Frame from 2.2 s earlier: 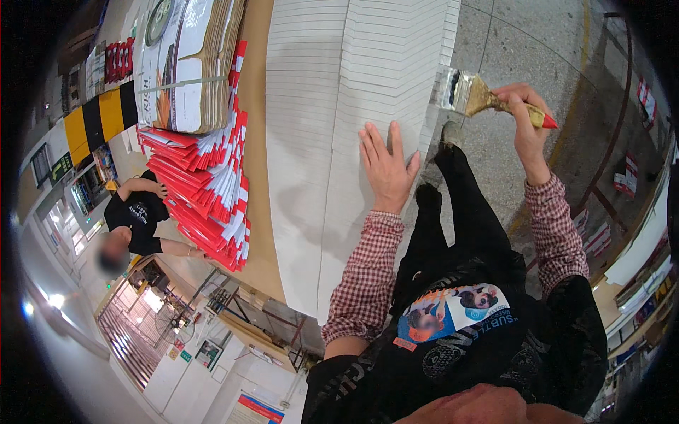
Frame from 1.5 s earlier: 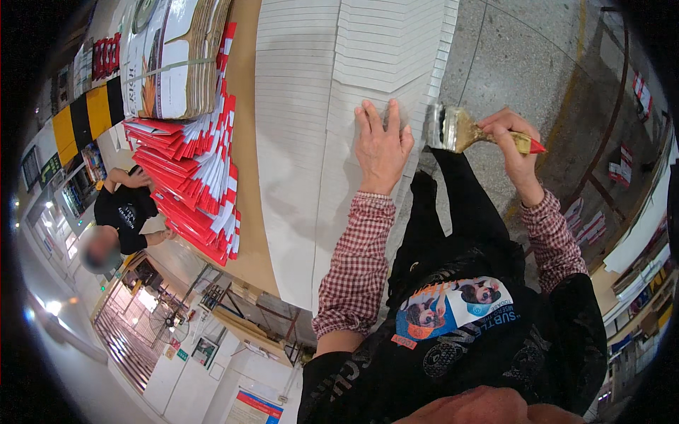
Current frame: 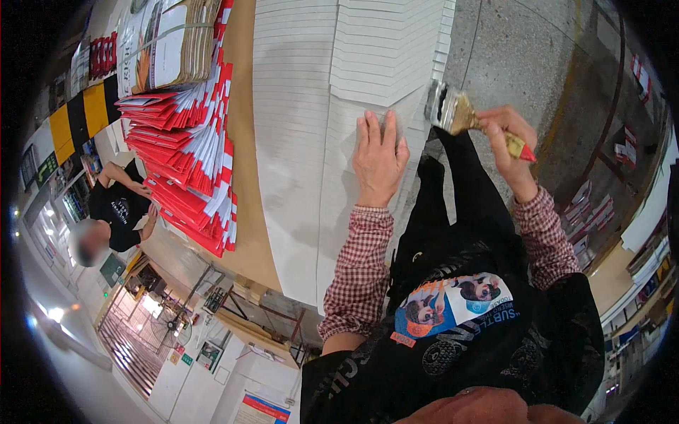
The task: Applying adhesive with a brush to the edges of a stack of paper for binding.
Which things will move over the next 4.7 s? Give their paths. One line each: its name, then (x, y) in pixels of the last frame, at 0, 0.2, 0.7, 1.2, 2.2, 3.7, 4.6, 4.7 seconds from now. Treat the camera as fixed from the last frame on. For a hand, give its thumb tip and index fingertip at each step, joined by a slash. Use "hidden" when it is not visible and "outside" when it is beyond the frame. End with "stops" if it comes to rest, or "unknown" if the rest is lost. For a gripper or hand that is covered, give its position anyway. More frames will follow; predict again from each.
wide glue brush with red-tipped wooden handle: (475, 120) (482, 121) (474, 138) (464, 159) (442, 196) (425, 231) (418, 249) (412, 252)
left hand: (400, 140)/(390, 113) (398, 137)/(392, 113) (401, 167)/(375, 142) (395, 164)/(383, 140) (389, 189)/(372, 167) (374, 227)/(357, 210) (370, 245)/(353, 231) (365, 244)/(356, 229)
right hand: (494, 120)/(489, 124) (497, 124)/(492, 128) (489, 142)/(485, 145) (481, 166)/(476, 168) (459, 202)/(456, 201) (437, 236)/(434, 233) (431, 255)/(429, 252) (423, 256)/(421, 254)

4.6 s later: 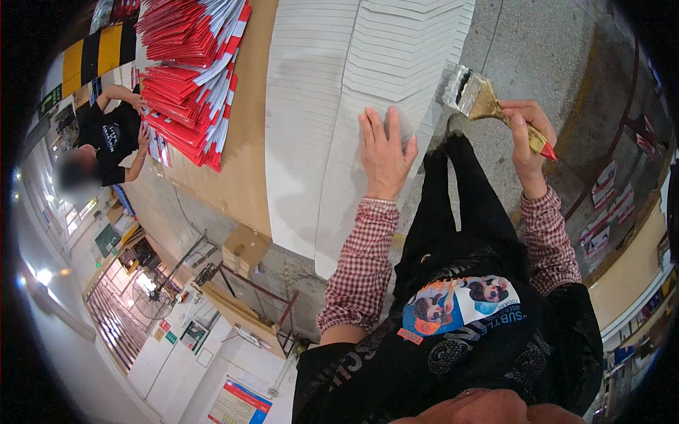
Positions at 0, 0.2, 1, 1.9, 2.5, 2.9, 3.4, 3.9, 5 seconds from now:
wide glue brush with red-tipped wooden handle: (494, 109) (484, 118) (475, 144) (459, 174) (445, 207) (435, 209) (428, 227) (421, 231) (412, 243)
left hand: (411, 137)/(390, 108) (405, 133)/(394, 108) (402, 159)/(386, 132) (392, 182)/(373, 158) (395, 191)/(369, 168) (381, 196)/(366, 176) (385, 209)/(358, 193) (368, 211)/(357, 195) (365, 227)/(356, 211)
right hand: (515, 113)/(509, 115) (501, 121)/(496, 125) (491, 149)/(487, 150) (474, 179)/(469, 179) (459, 211)/(455, 210) (447, 212)/(445, 213) (439, 229)/(436, 229) (429, 233)/(429, 232) (424, 248)/(422, 247)

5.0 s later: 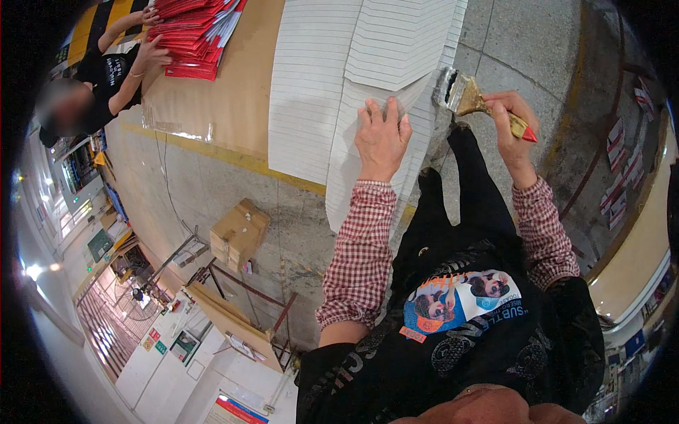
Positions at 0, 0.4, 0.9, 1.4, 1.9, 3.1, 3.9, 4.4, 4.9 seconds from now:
wide glue brush with red-tipped wooden handle: (482, 103) (482, 125) (476, 136) (489, 153) (473, 166) (457, 172) (450, 206) (443, 214) (571, 165)
left hand: (403, 117)/(390, 97) (408, 142)/(382, 119) (399, 137)/(389, 117) (407, 162)/(374, 137) (397, 153)/(381, 132) (398, 185)/(371, 160) (393, 194)/(366, 171) (388, 198)/(368, 171) (374, 171)/(354, 151)
right hand: (499, 105)/(494, 108) (499, 124)/(492, 128) (487, 135)/(482, 138) (523, 157)/(510, 151) (490, 172)/(483, 170) (470, 180)/(470, 179) (460, 214)/(460, 213) (451, 217)/(455, 218) (593, 177)/(584, 172)

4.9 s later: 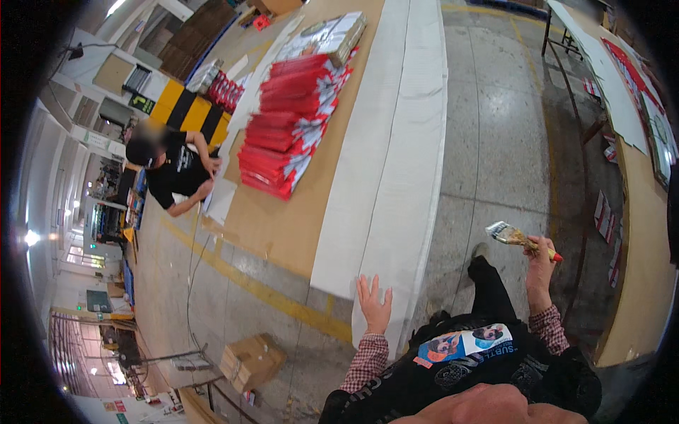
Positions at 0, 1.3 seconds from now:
wide glue brush with red-tipped wooden handle: (523, 241) (486, 14)
left hand: (391, 290)/(377, 275) (439, 24)/(437, 19)
right hand: (542, 238)/(535, 240) (502, 13)/(493, 13)

